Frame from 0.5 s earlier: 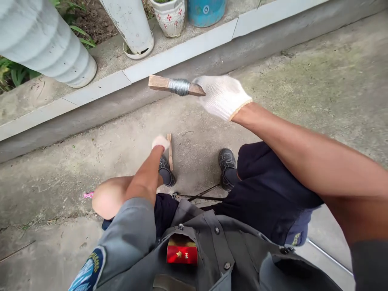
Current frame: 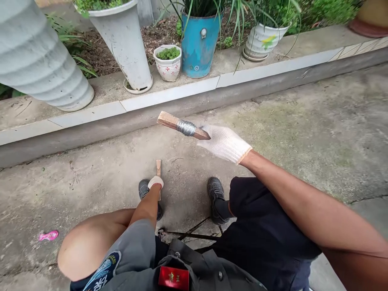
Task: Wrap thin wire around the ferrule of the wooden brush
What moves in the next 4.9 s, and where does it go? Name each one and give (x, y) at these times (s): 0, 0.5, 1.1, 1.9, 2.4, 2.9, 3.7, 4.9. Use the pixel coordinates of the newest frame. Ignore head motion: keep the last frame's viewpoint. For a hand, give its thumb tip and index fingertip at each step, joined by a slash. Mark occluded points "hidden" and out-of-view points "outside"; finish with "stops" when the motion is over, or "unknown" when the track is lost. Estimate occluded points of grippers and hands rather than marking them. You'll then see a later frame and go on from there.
wooden stick with coil of silver wire: (186, 128) (196, 112) (206, 110) (172, 144) stops
flat bare wooden stick: (158, 178) (155, 173) hidden hidden (179, 185) (183, 186) (180, 210) hidden
right hand: (199, 142)/(202, 139) (198, 132)/(203, 132) (200, 120)/(199, 122) (183, 182)/(187, 174) (189, 200)/(193, 190) (189, 204)/(193, 195) (199, 246)/(186, 221) unknown

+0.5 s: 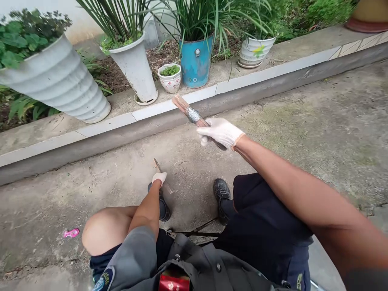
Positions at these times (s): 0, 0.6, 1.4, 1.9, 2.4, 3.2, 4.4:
wooden stick with coil of silver wire: (194, 116) (202, 114) (175, 145) stops
flat bare wooden stick: (162, 175) hidden hidden (184, 184) (186, 183) (182, 200) hidden
right hand: (197, 134)/(201, 133) (198, 123)/(198, 125) (187, 181)/(192, 174) (193, 198)/(198, 189) (192, 199)/(197, 192) (198, 229)/(188, 213) unknown

